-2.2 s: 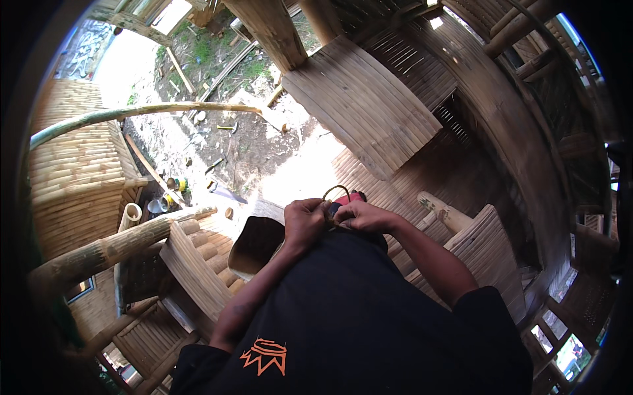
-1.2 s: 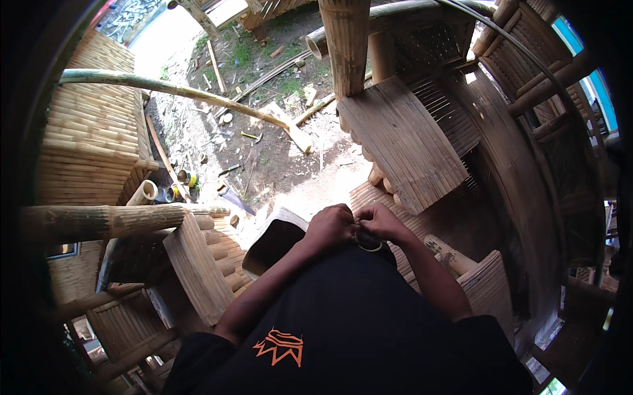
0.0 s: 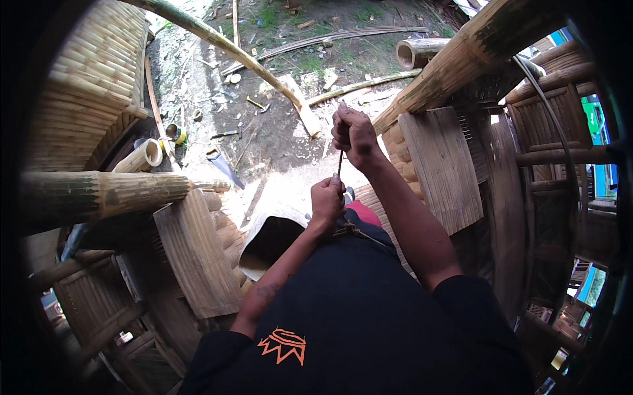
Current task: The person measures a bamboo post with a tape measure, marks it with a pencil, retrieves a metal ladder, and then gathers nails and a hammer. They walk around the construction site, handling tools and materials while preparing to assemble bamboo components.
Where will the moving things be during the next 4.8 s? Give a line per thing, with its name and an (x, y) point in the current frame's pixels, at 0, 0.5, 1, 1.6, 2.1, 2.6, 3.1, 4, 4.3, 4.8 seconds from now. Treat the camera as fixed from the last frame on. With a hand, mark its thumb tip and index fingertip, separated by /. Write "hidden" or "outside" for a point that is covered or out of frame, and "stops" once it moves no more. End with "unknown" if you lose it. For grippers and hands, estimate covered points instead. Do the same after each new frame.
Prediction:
left hand: (334, 177)/(339, 190) (312, 159)/(324, 165) (292, 155)/(306, 162) (253, 119)/(252, 109) (252, 109)/(255, 101) (301, 86)/(305, 83) (272, 93)/(276, 93) (214, 108)/(216, 107) (216, 128)/(218, 128) (235, 114)/(233, 112)
right hand: (341, 110)/(337, 127) (349, 199)/(360, 205) (345, 197)/(350, 196) (268, 131)/(267, 134) (258, 108)/(258, 113) (311, 87)/(309, 87) (278, 93)/(277, 93) (231, 96)/(232, 99) (227, 111)/(228, 113) (245, 109)/(248, 111)

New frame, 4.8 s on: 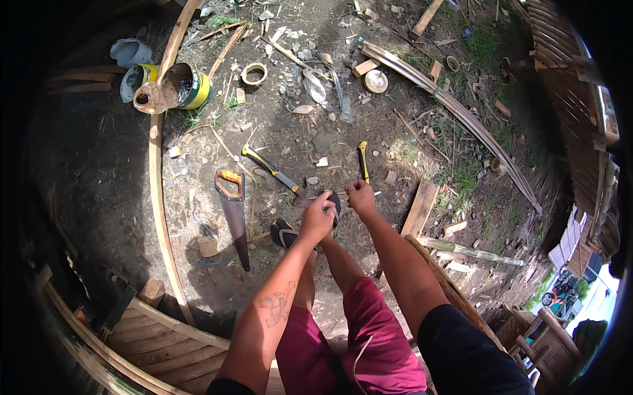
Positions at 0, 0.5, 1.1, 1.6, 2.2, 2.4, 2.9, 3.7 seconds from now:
yellow and black claw hammer: (364, 166) (349, 165) (303, 258) (249, 368) outside outside outside outside
left hand: (331, 209)/(328, 192) (335, 196)/(337, 195) (294, 223)/(301, 233) (237, 328)/(251, 338) outside outside outside outside
right hand: (348, 187)/(349, 190) (348, 175)/(353, 165) (286, 273)/(293, 264) (286, 390)/(290, 374) outside outside outside outside

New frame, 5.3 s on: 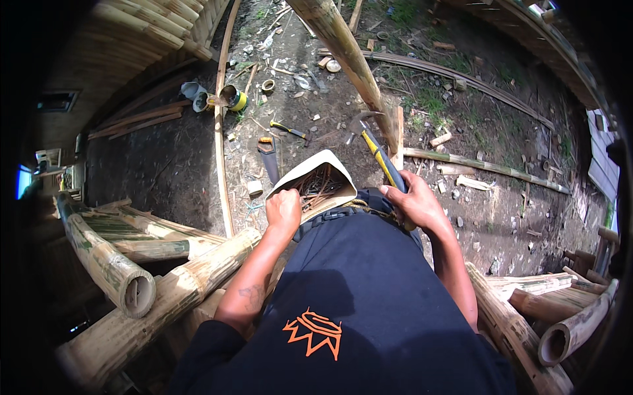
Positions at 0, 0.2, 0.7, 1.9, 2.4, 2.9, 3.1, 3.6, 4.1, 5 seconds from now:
yellow and black claw hammer: (382, 160) (381, 159) (381, 161) (332, 133) (225, 94) (173, 123) (165, 124) (166, 102) (178, 94) (200, 112)
left hand: (300, 201)/(292, 202) (300, 204)/(293, 203) (308, 203)/(299, 203) (287, 129)/(287, 130) (219, 105)/(221, 106) (174, 145)/(176, 144) (164, 150)/(168, 149) (144, 114)/(147, 114) (168, 106)/(170, 108) (219, 108)/(219, 107)
right hand: (382, 189)/(392, 190) (382, 188)/(391, 188) (381, 188)/(390, 190) (343, 157)/(357, 157) (232, 101)/(248, 96) (176, 125)/(186, 123) (167, 124)/(175, 123) (166, 104)/(166, 106) (177, 95)/(177, 97) (198, 117)/(202, 116)

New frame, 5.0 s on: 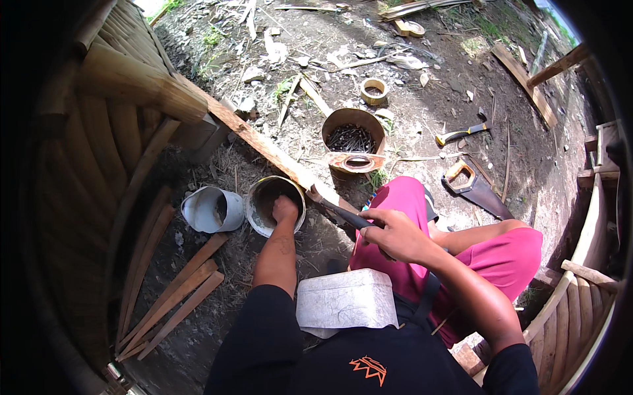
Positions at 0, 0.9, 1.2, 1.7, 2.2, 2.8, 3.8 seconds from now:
yellow and black claw hammer: (348, 217) (359, 216) (376, 236) (370, 254) (358, 236) (373, 228) (460, 162)
bunch of long nails: hidden (271, 204) (276, 284) hidden hidden hidden hidden
left hand: (290, 202)/(286, 202) (266, 210)/(269, 214) (270, 284)/(275, 283) (315, 309)/(316, 298) (281, 229)/(282, 227) (290, 201)/(286, 198) (341, 137)/(338, 138)
right hand: (367, 232)/(359, 223) (382, 233)/(376, 232) (415, 256)/(394, 244) (405, 273)/(389, 261) (386, 256)/(371, 245) (396, 253)/(386, 236) (487, 198)/(470, 177)

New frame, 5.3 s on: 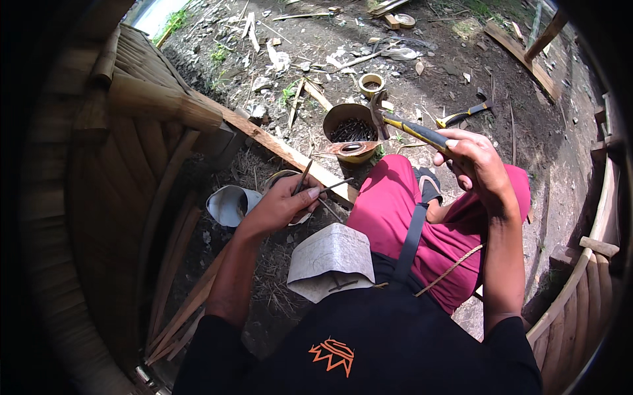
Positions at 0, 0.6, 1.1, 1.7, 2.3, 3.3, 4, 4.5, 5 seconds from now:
yellow and black claw hammer: (415, 130) (368, 143) (406, 128) (437, 101) (452, 92) hidden hidden hidden hidden
left hand: (318, 190)/(319, 197) (318, 289)/(325, 269) (313, 223)/(315, 216) (349, 143)/(344, 141) (351, 133)/(342, 137) unknown
right hand: (451, 142)/(434, 134) (402, 139)/(394, 150) (444, 141)/(426, 141) (459, 119)/(441, 112) (460, 101)/(449, 100) unknown

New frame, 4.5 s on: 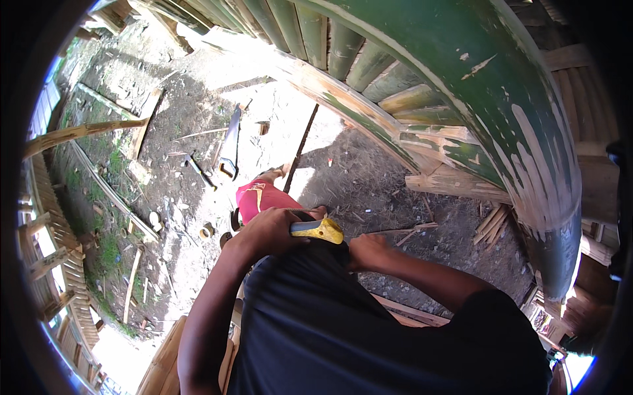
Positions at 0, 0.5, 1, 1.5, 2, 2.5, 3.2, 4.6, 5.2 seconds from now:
yellow and black claw hammer: (302, 229) (302, 227) (258, 231) (263, 234) (278, 229) (291, 205) (191, 257) (82, 190) (102, 164)
left hand: (303, 239)/(302, 230) (302, 244)/(302, 225) (273, 245)/(273, 238) (277, 249)/(279, 240) (287, 243)/(288, 231) (295, 217)/(288, 208) (196, 265)/(183, 261) (91, 233)/(97, 223) (72, 189)/(73, 179)
right hand: (349, 270)/(359, 257) (346, 244)/(353, 236) (319, 240)/(339, 227) (377, 287)/(390, 288) (381, 274)/(392, 267) (335, 209)/(333, 195) (204, 253)/(201, 236) (88, 173)/(95, 156) (92, 176)/(99, 167)

